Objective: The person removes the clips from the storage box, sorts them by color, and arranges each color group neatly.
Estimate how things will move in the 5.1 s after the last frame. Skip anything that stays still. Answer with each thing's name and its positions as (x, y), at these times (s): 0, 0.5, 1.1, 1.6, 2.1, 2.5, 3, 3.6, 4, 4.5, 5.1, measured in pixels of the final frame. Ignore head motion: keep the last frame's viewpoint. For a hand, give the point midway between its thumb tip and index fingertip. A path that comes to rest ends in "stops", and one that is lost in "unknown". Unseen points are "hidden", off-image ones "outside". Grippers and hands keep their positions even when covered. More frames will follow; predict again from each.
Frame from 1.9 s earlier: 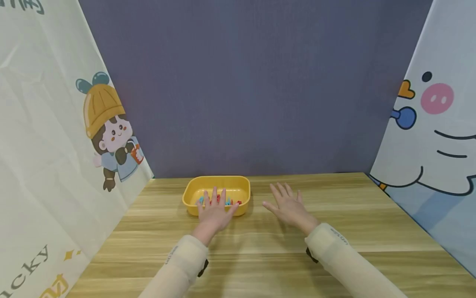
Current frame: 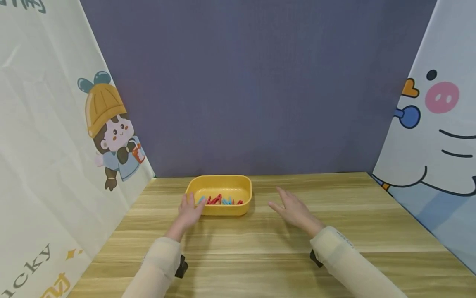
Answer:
left hand: (197, 196) (189, 191) (181, 197) (184, 201) (188, 204) (190, 204) (190, 204) (191, 204) (190, 206) (186, 204) (185, 206)
right hand: (275, 195) (276, 195) (277, 196) (275, 199) (275, 203) (273, 207) (271, 209) (269, 211) (269, 213) unknown

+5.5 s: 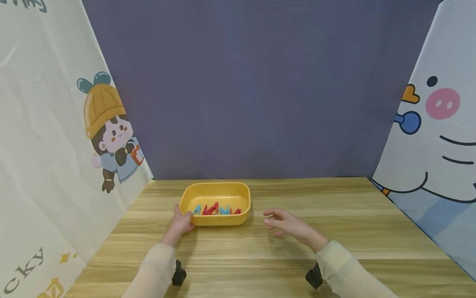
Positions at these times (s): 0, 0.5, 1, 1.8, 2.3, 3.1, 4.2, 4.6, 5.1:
yellow plastic storage box: (215, 204) (214, 207) (214, 210) (212, 217) (211, 220) (210, 228) stops
left hand: (183, 212) (182, 214) (180, 217) (178, 225) (177, 228) (172, 236) (171, 235) stops

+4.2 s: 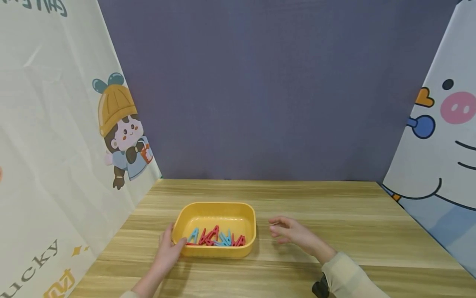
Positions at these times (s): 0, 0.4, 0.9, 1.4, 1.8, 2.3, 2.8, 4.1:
right hand: (273, 226) (273, 226) (269, 226) (266, 225) (264, 225) (261, 224) (257, 222) (244, 222)

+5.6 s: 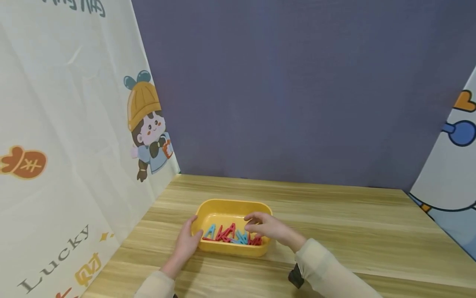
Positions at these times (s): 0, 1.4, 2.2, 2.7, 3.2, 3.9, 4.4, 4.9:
red plastic clip: hidden hidden hidden hidden hidden (240, 238) (240, 232) (245, 226)
right hand: (246, 225) (244, 232) (244, 239) (247, 244) (243, 246) (237, 237) (238, 232) (243, 225)

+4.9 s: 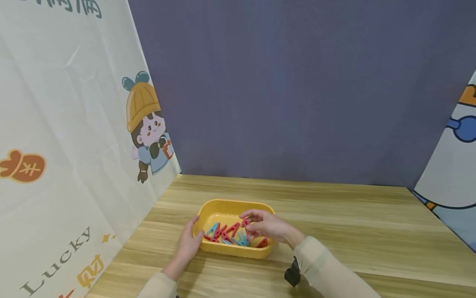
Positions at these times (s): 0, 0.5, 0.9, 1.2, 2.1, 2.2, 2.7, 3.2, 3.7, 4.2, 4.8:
red plastic clip: (246, 226) (253, 223) (256, 220) (259, 217) (269, 212) (271, 212) (280, 212) (284, 213) (286, 219) (284, 222) (283, 226)
right hand: (244, 225) (251, 220) (254, 217) (258, 215) (270, 209) (272, 209) (280, 208) (287, 209) (287, 216) (285, 219) (284, 223)

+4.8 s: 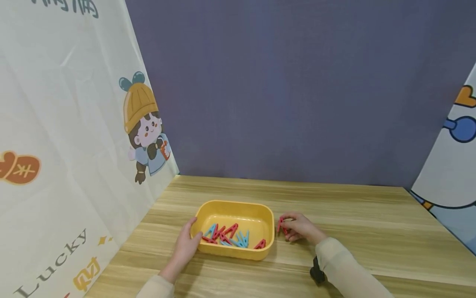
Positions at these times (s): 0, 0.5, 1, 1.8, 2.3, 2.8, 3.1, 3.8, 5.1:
right hand: (283, 224) (283, 227) (284, 226) (286, 213) (279, 208) (271, 206) (264, 208) (248, 217) (240, 236)

